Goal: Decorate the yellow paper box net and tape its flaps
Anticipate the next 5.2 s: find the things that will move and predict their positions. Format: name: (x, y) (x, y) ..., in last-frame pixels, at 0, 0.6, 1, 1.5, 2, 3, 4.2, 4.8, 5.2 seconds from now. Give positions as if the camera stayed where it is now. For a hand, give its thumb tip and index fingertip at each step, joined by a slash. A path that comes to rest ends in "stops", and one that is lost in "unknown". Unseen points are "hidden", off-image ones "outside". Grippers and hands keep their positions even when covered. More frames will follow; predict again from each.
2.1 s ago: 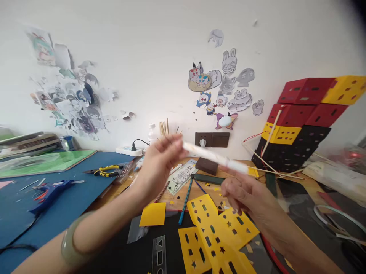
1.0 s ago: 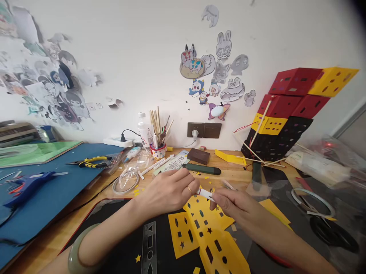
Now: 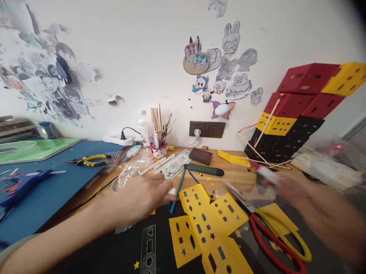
white marker with magenta tip: (269, 175) (218, 182) (214, 185) (211, 190) (210, 191) (209, 192) (208, 201) stops
white marker cap: (171, 193) (185, 221) (183, 224) stops
left hand: (172, 198)/(161, 198) (187, 221)/(182, 226) (187, 226)/(185, 222) (186, 228)/(185, 220) stops
right hand: (262, 195)/(256, 186) (208, 180)/(210, 184) (205, 180)/(212, 187) (203, 186)/(209, 191) (202, 187)/(208, 193) (202, 188)/(208, 194) (200, 199)/(206, 203) (199, 197)/(206, 202) (198, 197)/(204, 201)

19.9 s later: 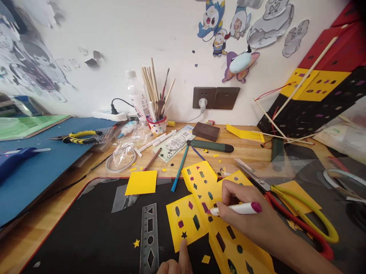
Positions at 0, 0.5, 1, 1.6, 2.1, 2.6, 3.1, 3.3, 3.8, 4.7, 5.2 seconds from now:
white marker with magenta tip: (235, 209) (283, 182) (315, 232) (266, 227) (281, 206) (261, 211) (257, 217) stops
white marker cap: hidden hidden outside (197, 248) outside outside outside outside stops
yellow paper box net: (213, 216) (213, 216) (213, 216) (213, 205) (216, 203) stops
right hand: (220, 203)/(234, 211) (252, 165)/(269, 183) (278, 219)/(283, 229) (247, 221)/(248, 219) (260, 192)/(241, 189) (233, 204)/(248, 210) (231, 208)/(246, 216) (229, 208)/(244, 215) (230, 211)/(246, 218) (231, 213)/(245, 219) (234, 212)/(248, 218)

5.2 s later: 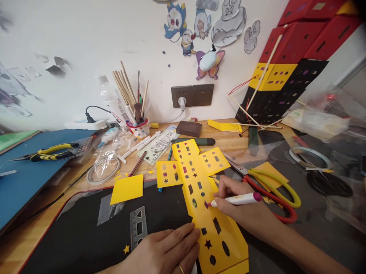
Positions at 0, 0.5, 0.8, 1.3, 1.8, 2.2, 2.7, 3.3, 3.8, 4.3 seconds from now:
white marker with magenta tip: (234, 200) (234, 199) (236, 201) (234, 201) (238, 216) (235, 224) (235, 230) (234, 225) stops
left hand: (195, 268)/(202, 246) (195, 268)/(202, 245) (198, 272)/(202, 245) outside/(203, 244) outside/(202, 245) outside/(202, 245) outside/(200, 245) outside/(201, 246) outside/(202, 245) outside/(202, 246)
right hand: (216, 199)/(227, 201) (217, 198)/(228, 200) (216, 200)/(229, 202) (214, 198)/(226, 201) (219, 219)/(230, 220) (216, 223)/(224, 227) (216, 228)/(223, 231) (217, 222)/(224, 226) stops

